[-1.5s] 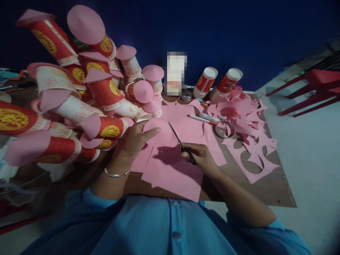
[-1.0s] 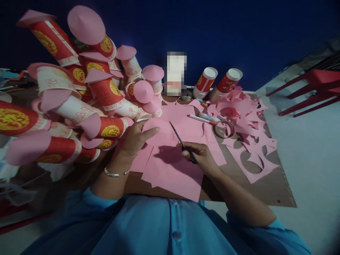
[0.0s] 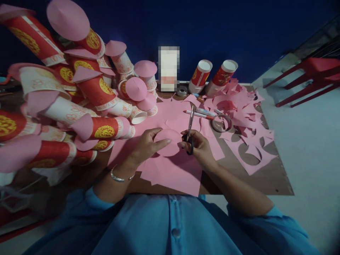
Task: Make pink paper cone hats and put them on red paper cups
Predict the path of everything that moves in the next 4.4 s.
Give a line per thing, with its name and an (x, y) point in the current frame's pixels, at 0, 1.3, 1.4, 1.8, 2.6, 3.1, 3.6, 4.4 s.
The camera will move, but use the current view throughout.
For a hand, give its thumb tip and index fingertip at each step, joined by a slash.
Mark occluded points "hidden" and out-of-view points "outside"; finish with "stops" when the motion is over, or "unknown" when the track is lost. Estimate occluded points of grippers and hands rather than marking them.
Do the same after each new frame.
black-handled scissors: (190, 132) (178, 140) (180, 138) (189, 130) (193, 128) (181, 137) (180, 138) (174, 145)
pink paper circle: (168, 142) (162, 135) (162, 136) (168, 140) (164, 131) (160, 128) (158, 126) (158, 126)
left hand: (173, 138)/(169, 137) (165, 131)/(161, 135) (165, 133)/(164, 135) (168, 142)/(171, 144) (169, 133)/(167, 130) (164, 128)/(158, 130) (160, 126)/(158, 120) (160, 126)/(159, 122)
right hand: (178, 145)/(182, 135) (175, 147)/(175, 145) (177, 144)/(175, 142) (184, 139)/(182, 131) (189, 133)/(186, 128) (177, 145)/(174, 138) (176, 145)/(173, 139) (171, 157)/(168, 147)

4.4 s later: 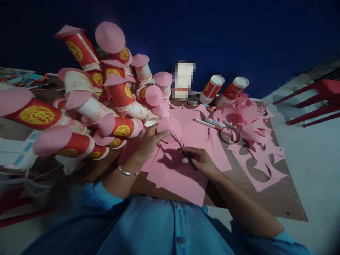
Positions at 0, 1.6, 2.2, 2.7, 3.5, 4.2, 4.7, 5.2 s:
black-handled scissors: (183, 149) (183, 150) (183, 150) (183, 147) (212, 140) (220, 143) stops
pink paper circle: (169, 130) (169, 131) (169, 131) (166, 126) (172, 128) (173, 144) (172, 148) (171, 150)
left hand: (172, 130)/(171, 126) (170, 130)/(169, 127) (171, 130)/(169, 127) (166, 125)/(166, 126) (175, 133)/(173, 124) (174, 153)/(168, 145) (172, 155)/(167, 148) (172, 158)/(168, 145)
right hand: (180, 161)/(177, 152) (181, 161)/(176, 154) (180, 161)/(176, 152) (181, 154)/(183, 145) (217, 144)/(213, 138) (185, 170)/(182, 160) (179, 172)/(177, 159) (200, 147)/(198, 146)

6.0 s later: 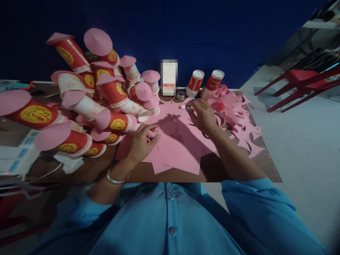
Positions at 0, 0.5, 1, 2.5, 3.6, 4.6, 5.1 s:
white marker pen: (188, 107) (171, 124) (171, 123) (163, 120) (188, 152) (193, 110) (190, 114)
red marker cap: hidden (183, 122) (183, 119) (180, 125) (177, 119) (181, 119) (175, 113)
left hand: (158, 135)/(157, 128) (166, 128)/(168, 126) (165, 128)/(167, 127) (160, 129)/(166, 126) (161, 151)/(164, 148) (176, 126)/(179, 123) (174, 111)/(174, 114)
right hand: (187, 109)/(183, 107) (178, 123)/(176, 121) (182, 118)/(179, 119) (179, 123)/(175, 123) (185, 155)/(182, 152) (193, 115)/(192, 109) (191, 119)/(188, 115)

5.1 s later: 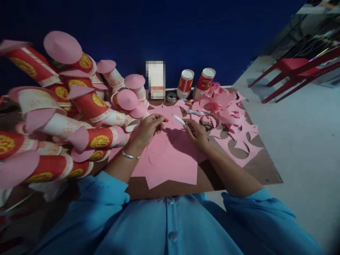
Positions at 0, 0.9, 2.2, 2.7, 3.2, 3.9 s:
red marker cap: (165, 120) (167, 118) (172, 122) stops
white and blue glue tube: (195, 113) (195, 113) (192, 111) (185, 112) (175, 120) (161, 138)
left hand: (165, 117)/(165, 121) (170, 124)/(166, 116) (168, 129)/(173, 128) (170, 124)/(169, 113) (141, 121)/(147, 122) (161, 141)/(157, 139)
right hand: (184, 126)/(180, 121) (181, 126)/(178, 123) (198, 112)/(196, 112) (188, 114)/(185, 110) (177, 124)/(173, 121) (167, 139)/(167, 140)

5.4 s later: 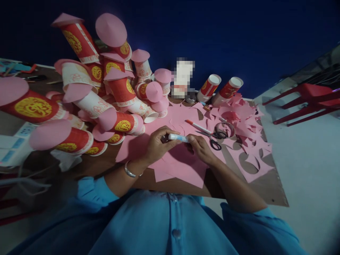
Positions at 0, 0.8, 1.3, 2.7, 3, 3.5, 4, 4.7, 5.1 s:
white and blue glue tube: (178, 138) (199, 134) (186, 153) (177, 146) (179, 143) (178, 146) (174, 146) (185, 139) (172, 150)
left hand: (180, 140)/(177, 138) (173, 143)/(176, 138) (159, 161)/(162, 162) (159, 163)/(163, 162) (159, 163)/(165, 159) (159, 163)/(158, 167) (159, 163)/(161, 165) (159, 163)/(165, 161) (159, 163)/(157, 168)
right hand: (189, 136)/(187, 147) (202, 134)/(201, 131) (185, 154)/(186, 150) (173, 146)/(174, 146) (176, 144)/(177, 143) (176, 146)/(176, 146) (170, 147)/(171, 146) (182, 140)/(181, 140) (169, 151)/(170, 149)

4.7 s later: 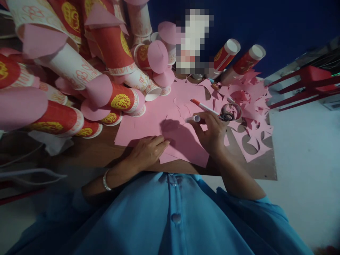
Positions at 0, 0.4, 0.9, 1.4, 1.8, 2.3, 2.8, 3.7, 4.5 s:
white and blue glue tube: (194, 119) (178, 132) (185, 122) (183, 128) (182, 126) (210, 108) (206, 100) (179, 128) (186, 123)
left hand: (162, 145)/(168, 144) (162, 146)/(160, 151) (162, 145)/(168, 142) (163, 146)/(163, 148) (162, 145)/(165, 146) (162, 145)/(169, 143) (167, 131)/(171, 126) (159, 134)/(163, 132) (162, 134)/(162, 134)
right hand: (190, 121)/(189, 120) (175, 133)/(175, 131) (182, 123)/(182, 122) (181, 129)/(181, 128) (179, 127)/(179, 125) (214, 108)/(213, 106) (214, 98)/(209, 98) (178, 130)/(174, 129) (181, 124)/(180, 120)

